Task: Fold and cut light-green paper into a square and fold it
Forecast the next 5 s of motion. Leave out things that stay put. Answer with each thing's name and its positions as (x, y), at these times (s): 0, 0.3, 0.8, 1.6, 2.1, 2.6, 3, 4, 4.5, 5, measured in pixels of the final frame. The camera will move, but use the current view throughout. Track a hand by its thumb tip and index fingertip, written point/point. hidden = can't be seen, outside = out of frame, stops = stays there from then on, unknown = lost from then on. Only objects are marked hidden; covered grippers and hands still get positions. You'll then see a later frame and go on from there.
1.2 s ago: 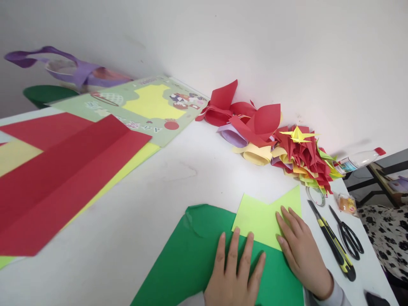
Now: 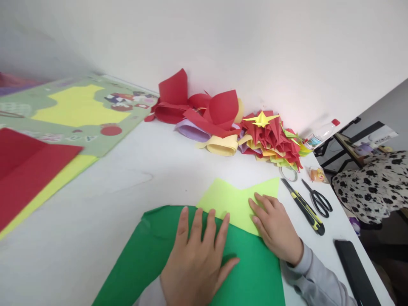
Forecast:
light-green paper: (239, 204) (241, 206) (240, 206) (245, 202) (248, 201) stops
left hand: (234, 254)/(228, 216) (233, 251)/(227, 217) (235, 257)/(240, 222) (223, 232)/(231, 204) (228, 258)/(245, 218) (235, 265)/(254, 226) (235, 283)/(254, 231) (236, 280)/(259, 239) (235, 282)/(262, 250) (234, 282)/(261, 247)
right hand: (254, 217)/(248, 200) (258, 214)/(251, 202) (258, 209)/(251, 203) (253, 222)/(252, 208) (254, 219)/(253, 209) (252, 220)/(251, 204) stops

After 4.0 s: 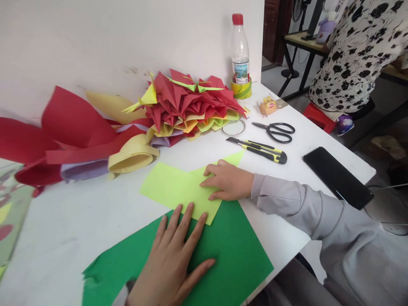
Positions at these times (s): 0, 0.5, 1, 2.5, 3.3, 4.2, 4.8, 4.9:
light-green paper: (189, 189) (188, 189) (188, 189) (188, 190) (175, 196) (134, 232) (133, 229) (129, 231)
left hand: (211, 254)/(210, 215) (211, 256)/(217, 221) (209, 257)/(213, 220) (204, 255)/(209, 219) (185, 231)/(190, 218) (168, 252)/(187, 232) (163, 247)/(184, 227) (161, 244)/(180, 225)
right hand: (209, 199)/(201, 188) (208, 199)/(200, 187) (209, 200)/(201, 187) (204, 200)/(199, 187) (208, 220)/(213, 216) (183, 238)/(186, 231) (191, 225)/(194, 223) (193, 218)/(198, 217)

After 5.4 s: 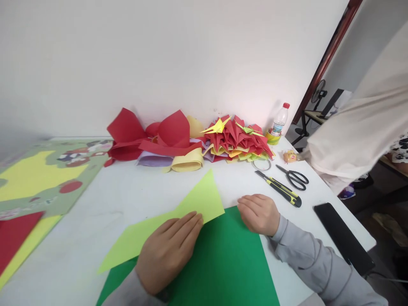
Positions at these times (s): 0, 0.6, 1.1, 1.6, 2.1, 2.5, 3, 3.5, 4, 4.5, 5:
light-green paper: (173, 218) (189, 217) (215, 198) (224, 189) (203, 200) (206, 203) (204, 211) (203, 208) (210, 208) (211, 219) (212, 210)
left hand: (193, 231)/(206, 224) (210, 239)/(219, 231) (190, 219)/(195, 215) (163, 213)/(169, 206) (174, 220)/(177, 198) (175, 219)/(182, 211) (184, 221)/(186, 224) (182, 216)/(183, 220) (190, 237)/(204, 232) (205, 248)/(217, 237) (197, 234)/(208, 229)
right hand: (239, 211)/(236, 211) (222, 229)/(223, 230) (245, 204)/(236, 203) (254, 196)/(243, 194) (242, 201)/(235, 203) (238, 199)/(236, 203) (237, 196)/(239, 203) (238, 195)/(238, 203) (235, 216)/(223, 218) (218, 237)/(217, 236) (230, 218)/(227, 221)

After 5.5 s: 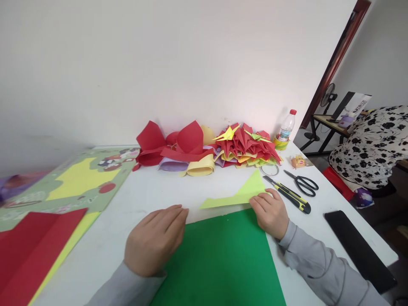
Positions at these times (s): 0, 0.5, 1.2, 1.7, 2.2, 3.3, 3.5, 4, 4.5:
light-green paper: (239, 196) (213, 217) (211, 215) (227, 205) (226, 202) (218, 210) (222, 210) (229, 205) (219, 204)
black and yellow utility knife: (289, 195) (289, 195) (289, 195) (289, 195) (289, 195) (289, 195) (288, 194) (272, 190) (267, 202)
left hand: (183, 214)/(189, 213) (212, 240)/(222, 231) (210, 237)/(222, 231) (197, 227)/(207, 224) (174, 225)/(191, 214) (184, 230)/(180, 230) (204, 231)/(202, 214) (233, 222)/(226, 196) (218, 220)/(214, 196)
right hand: (256, 203)/(248, 204) (235, 226)/(233, 226) (230, 228)/(231, 229) (246, 210)/(241, 212) (246, 210)/(253, 211) (272, 185)/(272, 185) (279, 187)/(282, 177) (275, 195)/(269, 185) (270, 205)/(257, 201)

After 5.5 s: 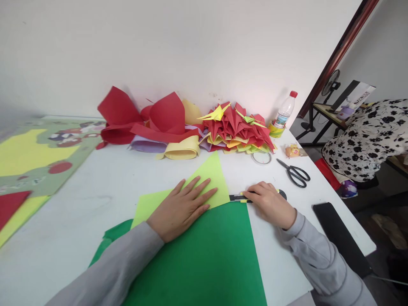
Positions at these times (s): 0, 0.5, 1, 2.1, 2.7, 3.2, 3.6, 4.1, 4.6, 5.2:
light-green paper: (194, 185) (194, 185) hidden (193, 185) (194, 186) (193, 186) (194, 186) (194, 186) (204, 194) (209, 188)
black and yellow utility knife: (255, 197) (255, 199) (254, 201) (248, 203) (245, 206) (241, 208) (240, 209) (238, 211) (245, 207) (242, 207)
right hand: (258, 202)/(241, 194) (258, 204)/(243, 197) (255, 205)/(241, 198) (248, 209)/(235, 200) (245, 213)/(231, 202) (242, 215)/(228, 203) (241, 215)/(227, 203) (239, 219)/(224, 207) (245, 212)/(231, 202) (244, 212)/(229, 203)

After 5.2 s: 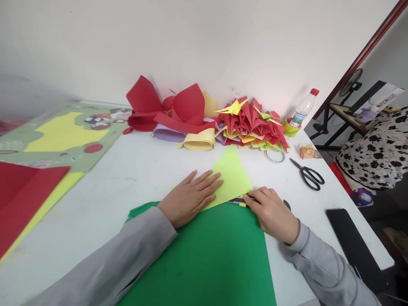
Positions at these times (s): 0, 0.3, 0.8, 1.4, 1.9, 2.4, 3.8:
black and yellow utility knife: (256, 203) (257, 203) (253, 205) (256, 201) (256, 203) (253, 204) (240, 211)
right hand: (256, 208)/(242, 198) (256, 209)/(243, 200) (254, 211)/(239, 200) (257, 208)/(241, 198) (258, 208)/(240, 199) (255, 210)/(238, 201) (242, 218)/(225, 209)

